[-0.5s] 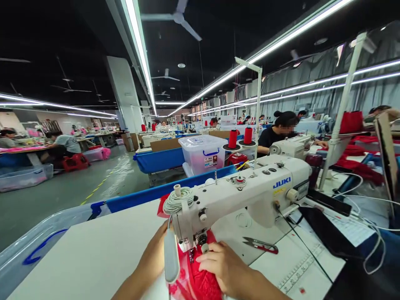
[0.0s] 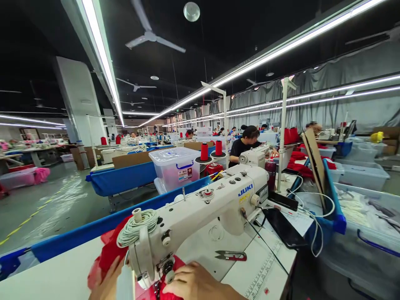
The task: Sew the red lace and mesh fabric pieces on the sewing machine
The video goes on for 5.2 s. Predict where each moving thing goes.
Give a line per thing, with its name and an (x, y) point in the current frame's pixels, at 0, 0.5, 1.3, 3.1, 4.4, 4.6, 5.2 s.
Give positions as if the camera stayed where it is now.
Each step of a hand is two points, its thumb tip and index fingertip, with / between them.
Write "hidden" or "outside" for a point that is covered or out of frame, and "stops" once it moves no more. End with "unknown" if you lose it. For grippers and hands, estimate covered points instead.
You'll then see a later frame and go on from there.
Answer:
red lace and mesh fabric piece: (164, 282) outside outside outside (170, 297) (172, 299) outside
right hand: outside/(162, 293) (185, 295)/(169, 284) outside (179, 292)/(179, 299) (188, 277)/(185, 282) (189, 290)/(186, 291) outside

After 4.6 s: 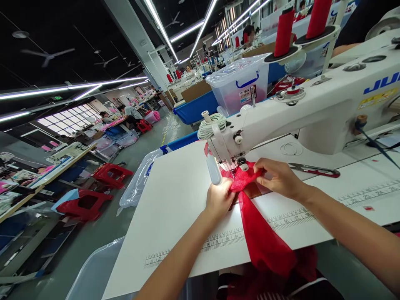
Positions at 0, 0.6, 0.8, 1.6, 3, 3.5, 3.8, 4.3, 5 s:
red lace and mesh fabric piece: (242, 178) (242, 184) (242, 186) (244, 187) (242, 187) (241, 185) stops
left hand: (233, 187)/(233, 195) (230, 188)/(234, 199) (233, 190)/(236, 198) (231, 193)/(237, 187) (230, 189)/(235, 184) (232, 194)/(235, 203) (254, 212)/(241, 196) (257, 217)/(241, 190) (234, 198)/(238, 187)
right hand: (258, 176)/(255, 176) (252, 186)/(247, 192) (255, 184)/(251, 193) (259, 186)/(244, 189) (256, 183)/(242, 183) (262, 183)/(250, 188) (263, 186)/(252, 190) (263, 185)/(250, 188) (249, 187)/(241, 184)

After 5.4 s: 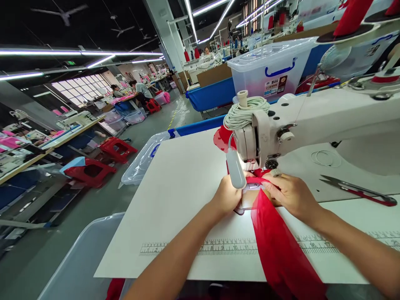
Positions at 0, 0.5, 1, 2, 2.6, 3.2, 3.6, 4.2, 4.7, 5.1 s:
red lace and mesh fabric piece: (256, 178) (256, 178) (253, 175) (258, 179) (258, 181) (255, 179) (255, 177) (252, 175) (251, 174) (248, 172)
left hand: (239, 183)/(255, 179) (247, 179)/(251, 185) (257, 185)/(251, 196) (281, 227)/(261, 202) (284, 231)/(261, 194) (286, 234)/(259, 191) (286, 230)/(257, 189) (280, 221)/(261, 183) (283, 225)/(258, 187) (268, 214)/(257, 187)
right hand: (266, 181)/(269, 191) (276, 176)/(267, 178) (269, 189)/(257, 179) (276, 192)/(268, 198) (275, 192)/(267, 196) (275, 187)/(266, 192) (277, 185)/(269, 191) (272, 184)/(258, 181) (267, 186)/(256, 190) (270, 188)/(255, 187)

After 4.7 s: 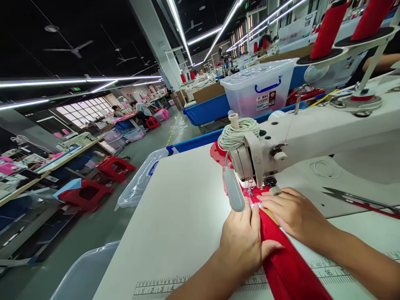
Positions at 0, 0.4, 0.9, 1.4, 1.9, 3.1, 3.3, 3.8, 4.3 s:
red lace and mesh fabric piece: (251, 192) (249, 189) (246, 187) (223, 169) (210, 181) (211, 200) (211, 200) (208, 182) (208, 181)
red lace and mesh fabric piece: (288, 267) (288, 267) (288, 267) (288, 267) (288, 267) (288, 267) (288, 267) (273, 278) (290, 272)
left hand: (293, 252)/(261, 206) (275, 236)/(260, 205) (265, 226)/(257, 204) (248, 220)/(252, 209) (224, 203)/(223, 205) (211, 187)/(207, 196) (211, 188)/(207, 196) (213, 199)/(216, 192) (256, 261)/(254, 257)
right hand: (270, 204)/(259, 208) (273, 205)/(257, 205) (275, 201)/(264, 209) (279, 201)/(261, 201) (279, 196)/(264, 195) (223, 298)/(218, 253) (224, 296)/(218, 253) outside/(273, 295) (329, 262)/(317, 257)

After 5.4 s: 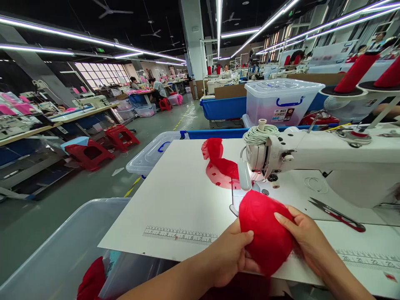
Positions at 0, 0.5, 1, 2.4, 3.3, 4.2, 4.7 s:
red lace and mesh fabric piece: (265, 231) (272, 237) (269, 242) (272, 241) (268, 230) stops
left hand: (262, 234)/(262, 224) (247, 225)/(244, 230) (261, 211)/(261, 213) (260, 219)/(262, 221) (246, 201)/(254, 197) (245, 198)/(251, 196) (244, 196)/(251, 196)
right hand: (273, 208)/(264, 208) (282, 217)/(283, 225) (279, 218)/(273, 217) (274, 206)/(265, 207) (267, 209)/(249, 196) (268, 205)/(251, 194) (269, 204)/(251, 193)

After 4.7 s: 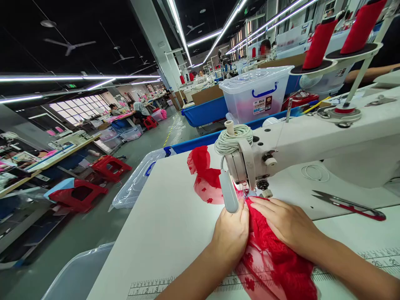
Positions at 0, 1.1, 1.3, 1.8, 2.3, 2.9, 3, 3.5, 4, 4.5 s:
red lace and mesh fabric piece: (274, 254) (275, 246) (274, 244) (276, 244) (277, 245) (274, 244) (274, 244) (274, 242) stops
left hand: (240, 213)/(249, 209) (268, 249)/(257, 221) (272, 259)/(257, 218) (272, 260)/(255, 214) (268, 246)/(252, 208) (258, 231)/(255, 220) (261, 234)/(255, 216) (272, 251)/(253, 213) (273, 251)/(256, 212) (269, 245)/(251, 206)
right hand: (271, 215)/(249, 204) (280, 224)/(258, 221) (280, 222)/(260, 224) (278, 219)/(257, 217) (275, 211)/(254, 210) (272, 222)/(253, 219) (274, 220)/(254, 220) (276, 218)/(258, 219) (276, 217)/(258, 217) (274, 210)/(255, 211)

